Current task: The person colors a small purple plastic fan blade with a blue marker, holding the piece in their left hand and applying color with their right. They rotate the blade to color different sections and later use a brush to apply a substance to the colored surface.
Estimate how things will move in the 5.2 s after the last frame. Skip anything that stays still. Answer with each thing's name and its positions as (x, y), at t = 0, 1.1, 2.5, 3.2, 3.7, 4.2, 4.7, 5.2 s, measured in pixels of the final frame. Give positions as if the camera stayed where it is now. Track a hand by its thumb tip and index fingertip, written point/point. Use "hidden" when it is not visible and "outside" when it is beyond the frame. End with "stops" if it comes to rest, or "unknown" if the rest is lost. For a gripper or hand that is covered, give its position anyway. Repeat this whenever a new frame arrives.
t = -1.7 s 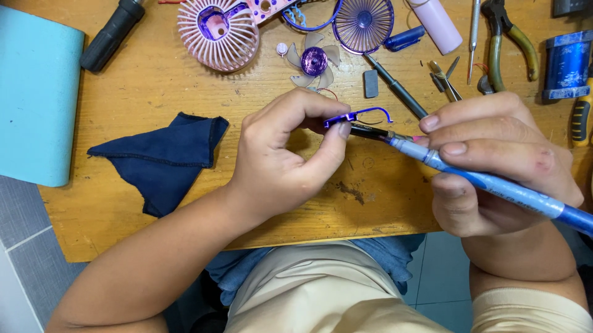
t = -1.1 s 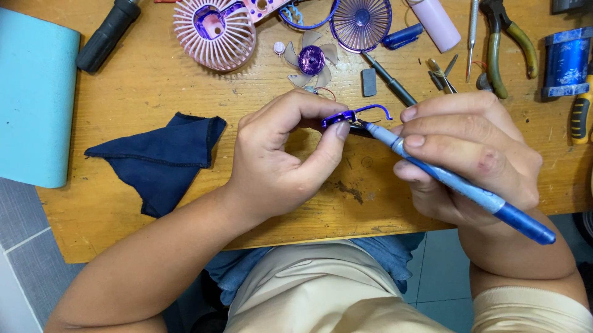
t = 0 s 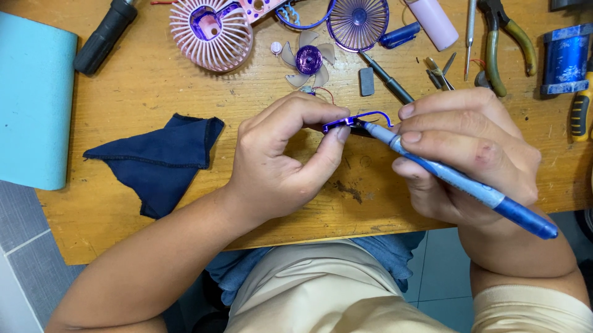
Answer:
blue marker pen: (456, 179) (460, 179) (452, 179) (447, 181) (446, 182) (448, 183) (448, 182) (481, 175)
left hand: (343, 128)/(344, 117) (344, 129)/(344, 118) (338, 129)/(329, 119) (344, 131)/(331, 126) (346, 130)/(333, 125) (346, 129)/(332, 126) (345, 129)/(331, 126) (344, 122)/(337, 112)
right hand: (400, 162)/(410, 143) (401, 162)/(410, 143) (393, 160)/(404, 142) (388, 162)/(396, 143) (388, 163)/(395, 141) (392, 163)/(398, 141) (393, 161)/(397, 140) (425, 155)/(438, 135)

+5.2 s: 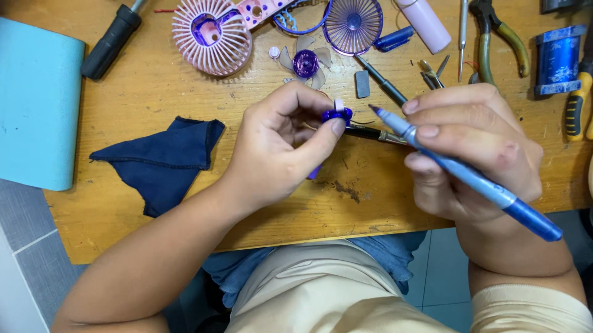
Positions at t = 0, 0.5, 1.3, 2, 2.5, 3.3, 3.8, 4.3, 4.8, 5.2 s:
blue marker pen: (468, 174) (421, 125) (375, 103) (387, 91) (328, 79) (356, 107) (346, 110) (350, 114) (360, 131) (356, 129)
blue marker cap: (394, 39) (394, 39) (394, 39) (394, 39) (410, 35) (443, 27) (393, 72) (396, 83) (406, 109) (401, 106)
small round purple plastic fan piece with stem: (336, 116) (349, 121) (330, 89) stops
left hand: (339, 124)/(333, 115) (335, 126)/(350, 118) (292, 93)/(319, 85) (300, 95)/(303, 69) (321, 100)/(338, 95) (336, 134)/(343, 120) (335, 130)/(344, 112) (336, 132)/(342, 116) (345, 146)/(354, 128) (344, 144)/(352, 125)
right hand: (415, 155)/(427, 136) (372, 125)/(387, 106) (353, 92)/(352, 84) (360, 88)/(361, 68) (393, 76)/(382, 29) (447, 27)/outside (399, 69)/(408, 41) (441, 106)/(470, 43) outside outside

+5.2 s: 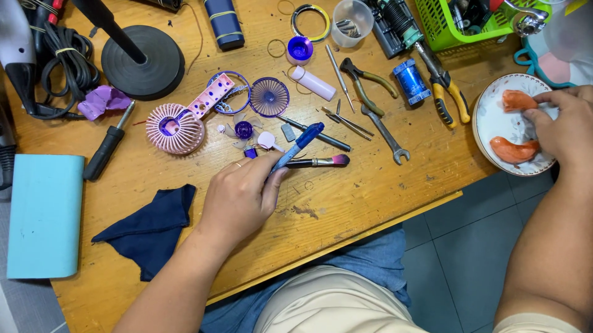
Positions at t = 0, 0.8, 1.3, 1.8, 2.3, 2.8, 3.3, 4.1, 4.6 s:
blue marker pen: (286, 158) (278, 153) (275, 151) (279, 151) stops
blue marker cap: (309, 135) (301, 125) (299, 123) (301, 126) stops
short orange piece of food: (518, 101) (341, 192) (307, 305) hidden hidden hidden hidden hidden (356, 199)
left hand: (282, 171)/(283, 157) (276, 165)/(272, 152) stops
right hand: (528, 109)/(535, 96) (372, 177)/(372, 154) (322, 267)/(305, 254) outside/(333, 330) (379, 329)/(355, 328) (386, 321)/(362, 329) (394, 321)/(373, 328) (387, 325)/(366, 323) (372, 209)/(366, 179)

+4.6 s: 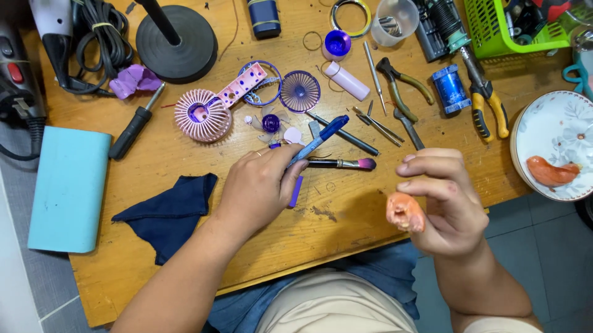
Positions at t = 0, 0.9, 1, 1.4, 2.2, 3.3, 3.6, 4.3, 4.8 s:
blue marker pen: (309, 149) (311, 152) (307, 149) (300, 152) (236, 156) (231, 145) stops
blue marker cap: (334, 128) (328, 127) (325, 123) (324, 129) (236, 132) stops
short orange piece of food: (405, 212) (573, 126) (571, 127) (571, 127) hidden hidden hidden hidden hidden
black makeup brush with pink bristles: (338, 164) (338, 164) (338, 164) (338, 164) (338, 164) (338, 164) (338, 164) (348, 154) (327, 140)
left hand: (303, 165)/(301, 150) (299, 165)/(298, 152) (297, 163)/(295, 148) (296, 167)/(292, 157) (243, 175)/(233, 180) (279, 157)/(273, 140) (281, 158)/(271, 146) (286, 153)/(285, 124) (290, 155)/(290, 134)
right hand: (408, 221)/(402, 188) (568, 136)/(586, 133) (576, 136)/outside (403, 251)/(427, 245) (378, 244)/(384, 231) (329, 115)/(324, 95) (399, 65)/(402, 41) (340, 162)/(322, 133) (333, 147)/(331, 137)

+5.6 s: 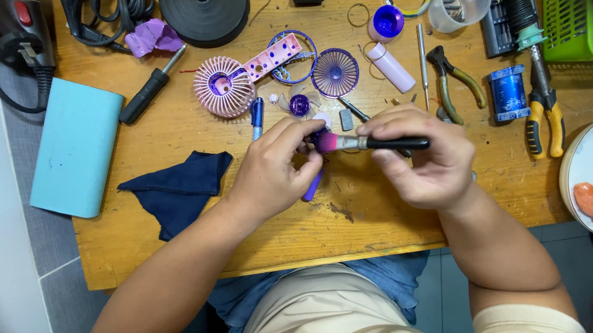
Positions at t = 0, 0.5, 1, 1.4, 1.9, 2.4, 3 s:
black makeup brush with pink bristles: (371, 142) (389, 120) (375, 138) (390, 129) (379, 137) (378, 137) (383, 131)
left hand: (311, 151)/(323, 124) (319, 146)/(324, 125) (318, 148)/(322, 125) (320, 147)/(323, 126) (317, 148)/(320, 128) (316, 149)/(323, 127) (316, 150)/(316, 135)
right hand: (375, 151)/(376, 133) (392, 124)/(399, 112) (375, 140)/(381, 131) (392, 130)/(396, 120) (378, 139)/(382, 131) (383, 147)/(385, 129) (390, 135)/(393, 122)

